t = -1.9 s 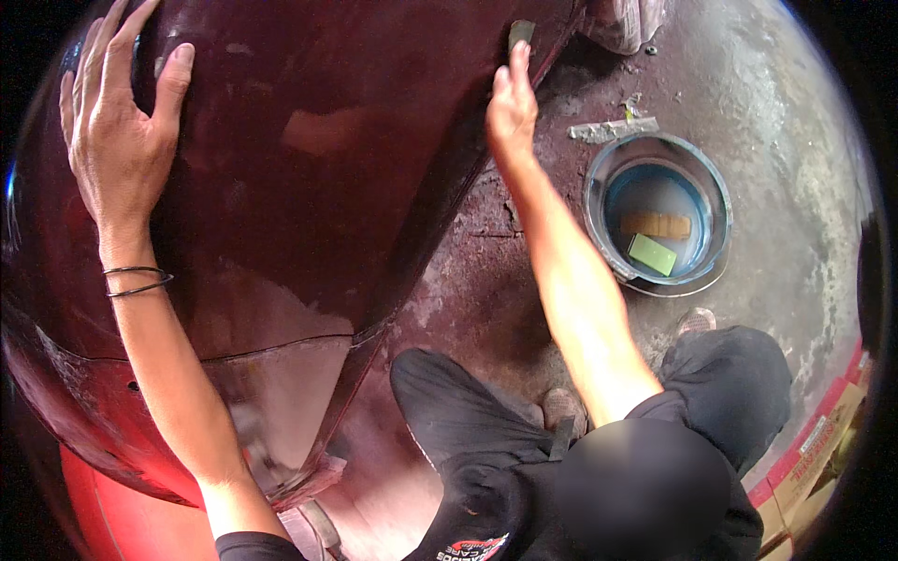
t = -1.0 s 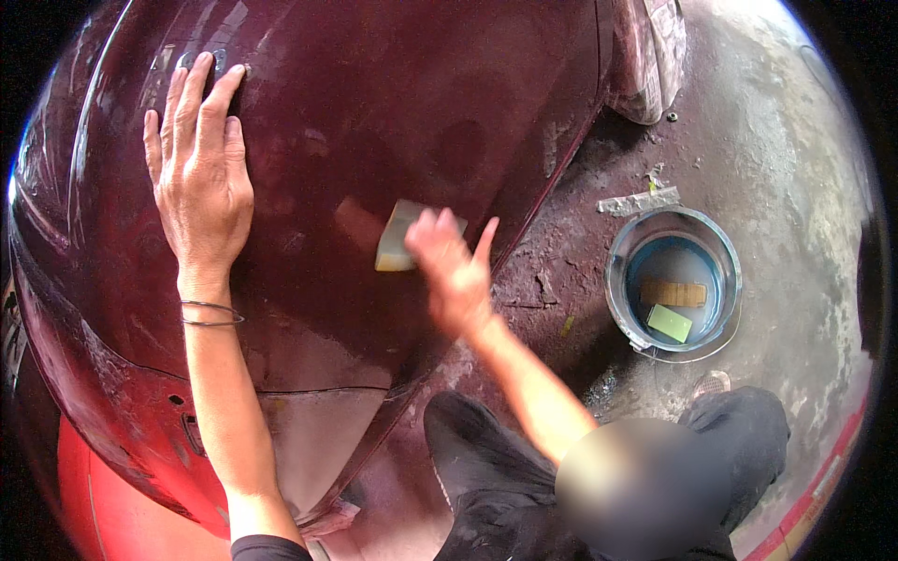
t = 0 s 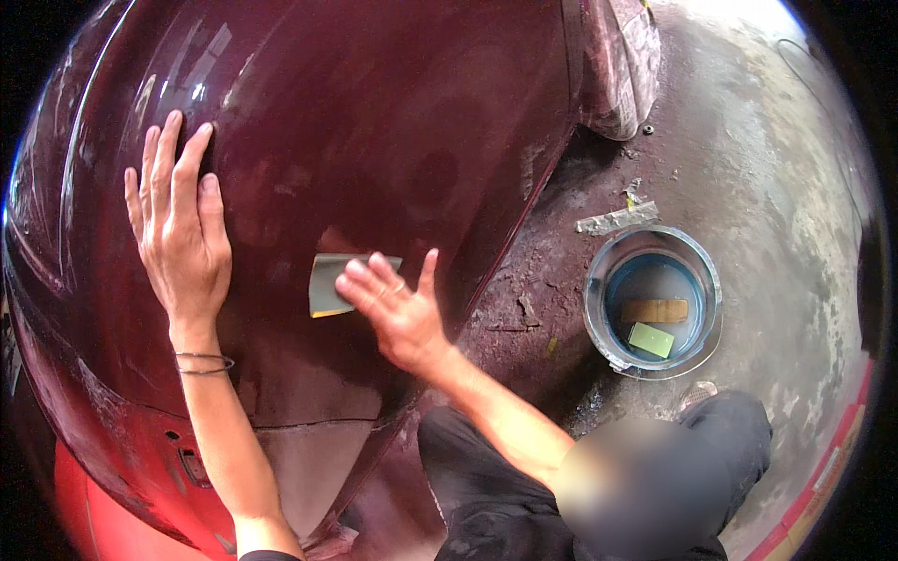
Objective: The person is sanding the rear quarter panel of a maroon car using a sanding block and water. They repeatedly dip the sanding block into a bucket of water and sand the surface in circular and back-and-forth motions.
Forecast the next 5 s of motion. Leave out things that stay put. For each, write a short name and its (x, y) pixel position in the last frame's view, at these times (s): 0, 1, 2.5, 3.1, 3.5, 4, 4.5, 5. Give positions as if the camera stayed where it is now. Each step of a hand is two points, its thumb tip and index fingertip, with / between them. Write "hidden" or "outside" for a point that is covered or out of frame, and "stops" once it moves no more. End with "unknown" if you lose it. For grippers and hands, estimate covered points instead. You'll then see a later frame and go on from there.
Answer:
grey and yellow sandpaper block: (342, 283) (435, 202) (495, 140) (483, 222) (540, 146) (560, 134) (576, 236) (663, 306)
right hand: (384, 291)/(346, 260) (454, 237)/(439, 192) (489, 192)/(501, 144) (479, 253)/(489, 213) (522, 188)/(534, 157) (539, 162)/(553, 139) (581, 249)/(579, 233) (657, 310)/(664, 293)

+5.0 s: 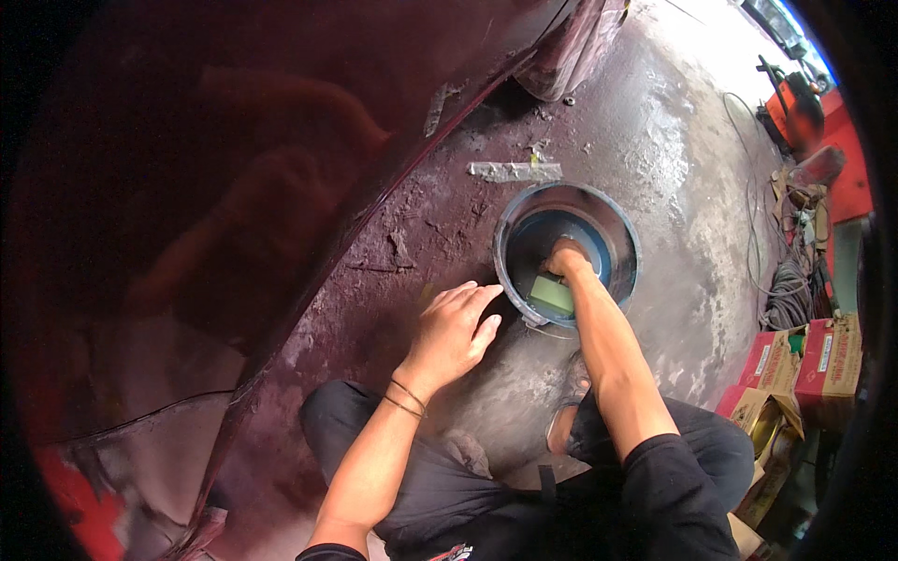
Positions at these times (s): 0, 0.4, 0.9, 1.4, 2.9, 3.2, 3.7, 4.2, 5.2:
grey and yellow sandpaper block: (550, 265) (570, 237) (535, 214) (557, 80) outside (482, 32) (511, 38) (535, 30) (497, 64)
left hand: (494, 316)/(497, 289) (520, 273)/(503, 237) (533, 241)/(542, 233) (444, 0)/outside unknown
right hand: (544, 268)/(551, 254) (582, 242)/(574, 209) (543, 229)/(562, 195) (555, 81)/(551, 74) outside (450, 52)/(481, 29) (511, 33)/(524, 21) (536, 15)/(548, 8) (492, 63)/(502, 56)

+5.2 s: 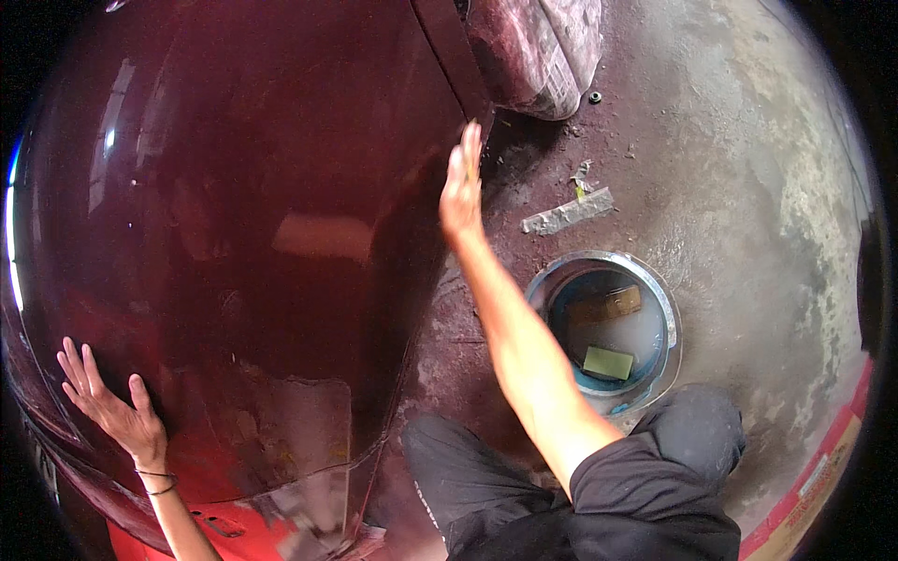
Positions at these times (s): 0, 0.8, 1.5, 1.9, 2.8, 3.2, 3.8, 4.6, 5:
grey and yellow sandpaper block: (467, 143) (433, 250) (419, 190) (338, 184) (319, 340) (268, 359) (205, 381) (107, 194) (92, 218)
left hand: (124, 373)/(82, 341) (117, 353)/(80, 329) (106, 351)/(81, 321) (106, 360)/(86, 328) (157, 387)/(142, 368) (532, 410)/(537, 387) (541, 372)/(542, 343) (522, 366)/(526, 340) (515, 374)/(517, 345)
right hand: (457, 153)/(473, 125) (422, 267)/(446, 229) (403, 218)/(432, 170) (338, 235)/(341, 180) (362, 361)/(330, 328) (609, 313)/(623, 305) (264, 409)/(211, 397) (117, 239)/(101, 149) (114, 247)/(86, 192)

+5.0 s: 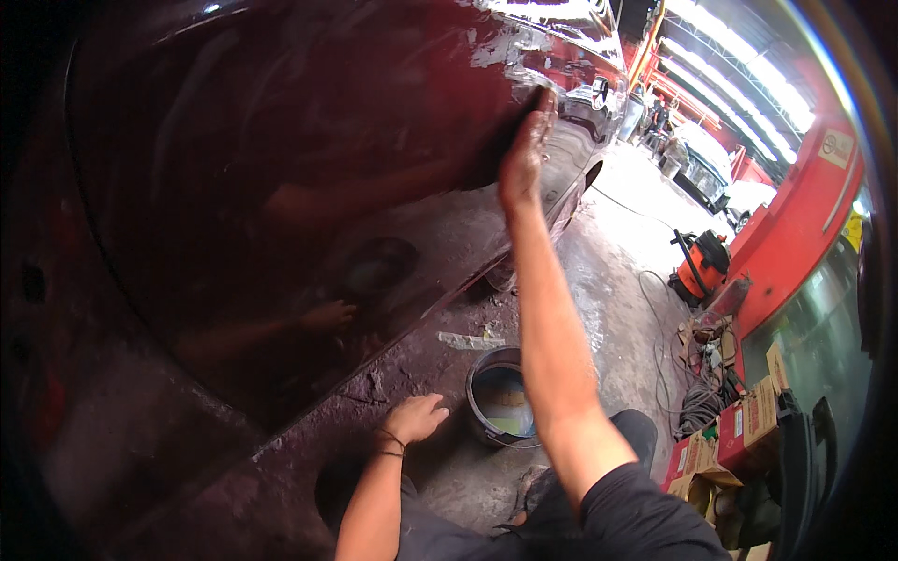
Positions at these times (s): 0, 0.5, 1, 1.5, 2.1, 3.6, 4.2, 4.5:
grey and yellow sandpaper block: (540, 101) (533, 117) (545, 158) (533, 194) (511, 212) (500, 303) (498, 393) (473, 401)
left hand: (447, 410)/(440, 396) (433, 423)/(427, 407) (434, 450)/(430, 429) (375, 464)/(365, 448) (351, 472)/(339, 460) (505, 450)/(552, 473) (491, 396)/(496, 401) (469, 402)/(463, 408)
right hand: (527, 118)/(543, 91) (497, 144)/(523, 112) (522, 172)/(540, 154) (505, 201)/(521, 184) (480, 229)/(504, 214) (517, 311)/(504, 305) (484, 383)/(481, 384) (469, 408)/(462, 408)

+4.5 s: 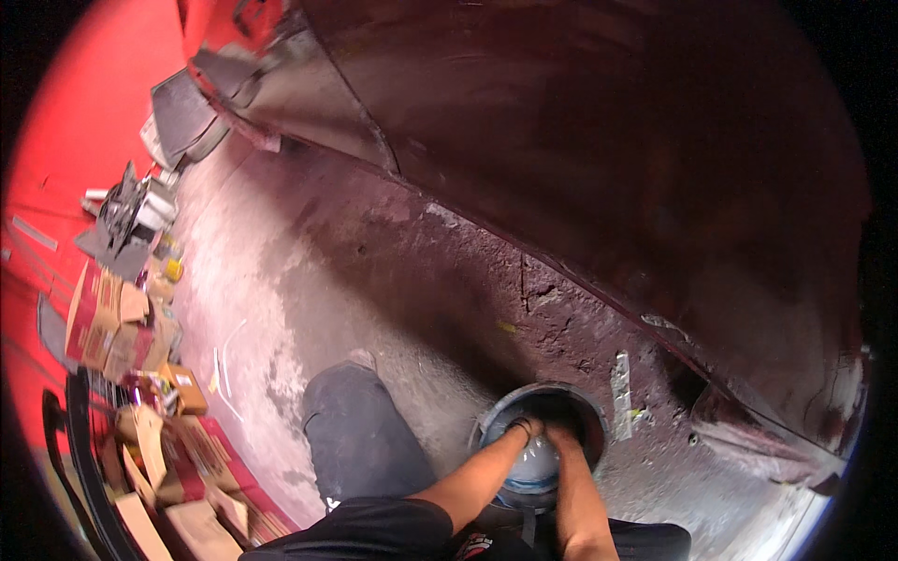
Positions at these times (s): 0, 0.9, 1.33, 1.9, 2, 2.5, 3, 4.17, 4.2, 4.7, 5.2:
grey and yellow sandpaper block: (539, 411) (407, 218) hidden hidden outside outside outside (403, 10) (466, 28) (617, 115) (583, 163)
left hand: (553, 414)/(549, 409) (424, 201)/(404, 202) unknown
right hand: (544, 413)/(546, 407) (769, 217)/(764, 142) unknown

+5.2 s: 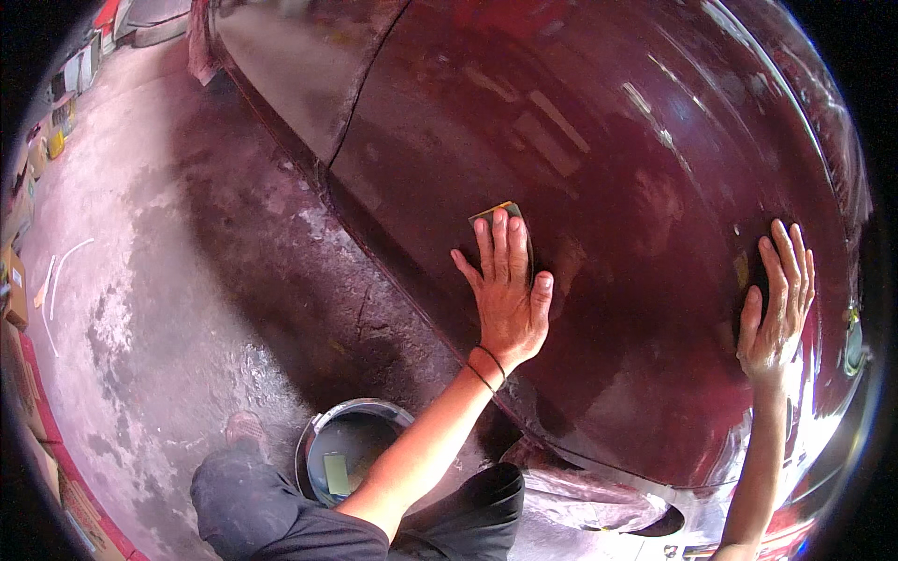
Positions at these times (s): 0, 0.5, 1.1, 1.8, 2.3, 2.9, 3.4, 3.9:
grey and yellow sandpaper block: (501, 224) (526, 268) (509, 237) (428, 15) (407, 45) (476, 182) (465, 262) (445, 272)
left hand: (534, 249)/(499, 195) (564, 303)/(535, 247) (545, 264)/(508, 215) (470, 46)/(431, 14) (445, 65)/(403, 42) (519, 215)/(474, 173) (503, 280)/(460, 244) (478, 284)/(436, 253)

